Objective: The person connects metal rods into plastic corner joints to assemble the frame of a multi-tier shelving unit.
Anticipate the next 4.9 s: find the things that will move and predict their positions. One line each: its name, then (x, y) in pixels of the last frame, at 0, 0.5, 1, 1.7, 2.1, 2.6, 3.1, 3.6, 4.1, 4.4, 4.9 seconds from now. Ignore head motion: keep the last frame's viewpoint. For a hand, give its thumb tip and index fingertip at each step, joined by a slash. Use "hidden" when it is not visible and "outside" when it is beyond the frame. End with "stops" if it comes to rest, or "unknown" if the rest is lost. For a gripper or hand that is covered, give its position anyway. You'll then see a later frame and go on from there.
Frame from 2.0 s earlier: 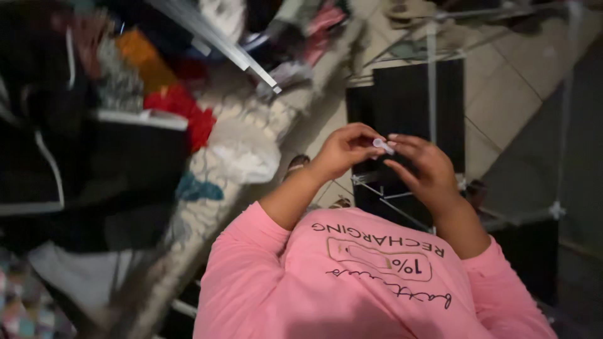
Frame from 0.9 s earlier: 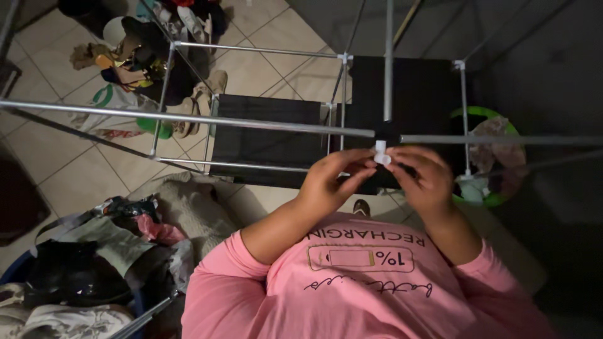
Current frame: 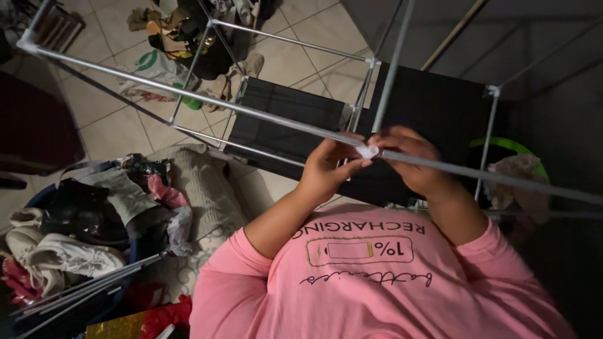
white plastic corner connector: (368, 151) (366, 158) (370, 159) (376, 157) (377, 158) (377, 161) (376, 155) (371, 153) (372, 153) (378, 149) (377, 150)
left hand: (365, 165)/(358, 138) (364, 170)/(356, 149) (349, 157)/(352, 147) (350, 158)/(352, 150) (351, 161)/(353, 152) (353, 160)/(355, 150) (353, 159)/(354, 149) stops
right hand: (380, 154)/(376, 145) (367, 167)/(368, 152) (367, 169)/(368, 158) (372, 170)/(379, 155) (375, 171)/(383, 159) (374, 173)/(384, 160) (375, 168)/(385, 153) (371, 167)/(376, 151) (370, 165)/(380, 153) (382, 157)/(385, 149) (376, 162)/(386, 148)

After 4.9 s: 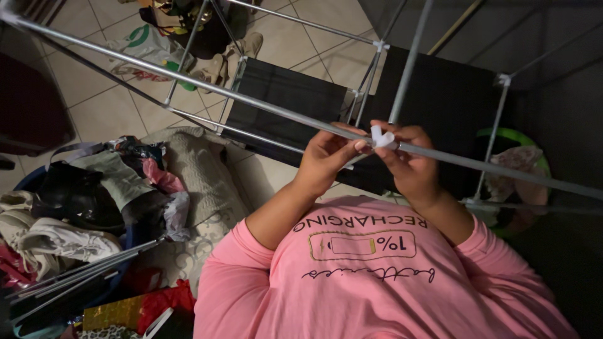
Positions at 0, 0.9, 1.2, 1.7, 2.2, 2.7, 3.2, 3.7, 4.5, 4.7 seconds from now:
long silver metal rod: (193, 83) (199, 84) (198, 86) (196, 85) (198, 87) (200, 89) (203, 90) (203, 91) (198, 93) (196, 93)

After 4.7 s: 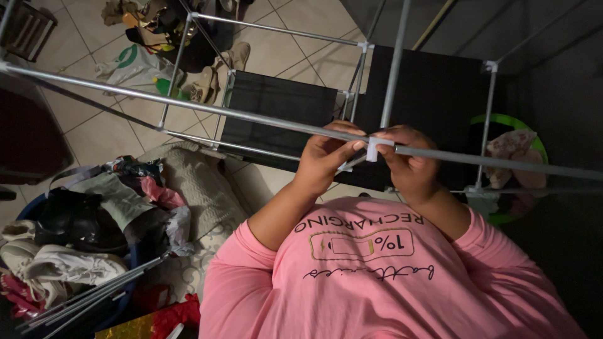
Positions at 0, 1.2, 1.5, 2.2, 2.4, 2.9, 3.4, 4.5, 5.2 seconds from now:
left hand: (358, 145)/(359, 137) (360, 149)/(359, 142) (360, 151)/(359, 144) (360, 154)/(361, 145) (360, 154)/(360, 145) (363, 153)/(365, 144) (360, 152)/(361, 143) (355, 149)/(357, 139) (362, 167)/(377, 140)
right hand: (379, 146)/(384, 139) (378, 149)/(384, 142) (380, 149)/(386, 143) (378, 154)/(385, 147) (377, 156)/(384, 149) (381, 153)/(386, 145) (377, 169)/(381, 142) (362, 154)/(362, 139) (404, 219)/(395, 191)

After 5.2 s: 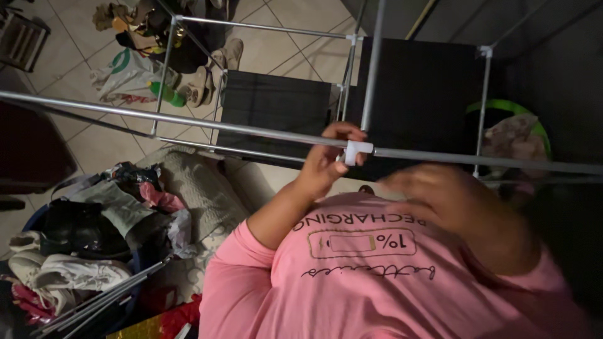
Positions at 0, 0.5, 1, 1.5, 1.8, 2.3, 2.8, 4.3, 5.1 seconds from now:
white plastic corner connector: (356, 150) (360, 148) (361, 148) (359, 146) (359, 146) (358, 149) (356, 150) (347, 137) (348, 140)
long silver metal rod: (170, 119) (168, 126) (166, 125) (167, 126) (165, 125) (167, 128) (166, 125) (156, 113) (162, 116)
left hand: (344, 167)/(359, 138) (358, 148)/(359, 158) (360, 152)/(362, 157) (361, 151)/(363, 154) (359, 153)/(360, 157) (362, 156)/(360, 157) (368, 161)/(362, 160) (327, 126)/(347, 121) (317, 123)/(331, 133)
right hand: (392, 216)/(381, 188) (404, 163)/(417, 151) (405, 164)/(419, 148) (404, 161)/(417, 146) (404, 160)/(414, 145) (402, 164)/(413, 145) (404, 164)/(412, 143) (345, 154)/(345, 131) (342, 147)/(345, 130)

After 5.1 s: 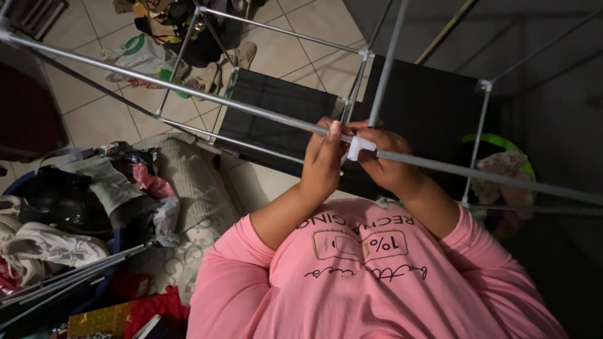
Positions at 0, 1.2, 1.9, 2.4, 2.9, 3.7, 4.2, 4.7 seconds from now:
white plastic corner connector: (360, 146) (363, 145) (366, 159) (371, 156) (378, 158) (381, 150) (383, 146) (385, 146)
long silver metal rod: (181, 89) (184, 89) (179, 83) (185, 91) (187, 89) stops
left hand: (333, 124)/(344, 137) (345, 136)/(349, 133) (328, 118)/(343, 119) (341, 127)/(352, 129) (348, 134)/(357, 133) (349, 138)/(357, 138) stops
right hand: (352, 152)/(359, 135) (361, 149)/(358, 138) (373, 146)/(358, 133) (362, 166)/(357, 149) (376, 170)/(366, 150) (371, 154)/(376, 138) (376, 150)/(378, 139) (383, 151)/(387, 131)

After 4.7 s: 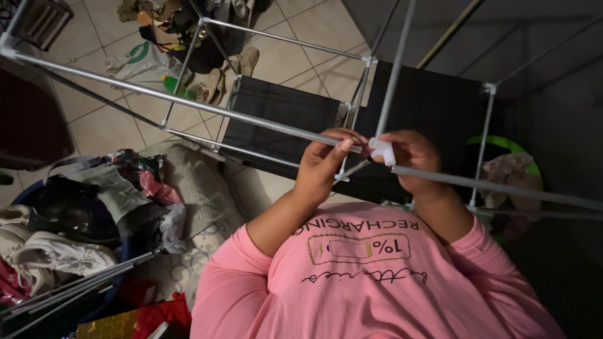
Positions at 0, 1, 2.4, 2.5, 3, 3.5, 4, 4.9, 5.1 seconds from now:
white plastic corner connector: (382, 151) (374, 154) (374, 157) (378, 156) (383, 156) (380, 155) (376, 155) (367, 155) (367, 157)
long silver metal rod: (187, 103) (188, 102) (190, 106) (191, 104) (192, 105) (191, 107) (197, 108) (199, 111) (201, 112)
left hand: (347, 144)/(356, 143) (349, 144)/(356, 144) (350, 149)/(357, 148) (351, 150)/(357, 149) (353, 153)/(358, 152) (356, 155)/(359, 151) (362, 163)/(352, 152) (357, 164)/(350, 155) (356, 165)/(351, 155)
right hand: (380, 156)/(383, 137) (364, 167)/(381, 150) (364, 169)/(381, 158) (365, 165)/(384, 157) (371, 165)/(389, 159) (367, 166)/(384, 159) (380, 191)/(398, 143) (396, 170)/(392, 164) (397, 172)/(392, 167)

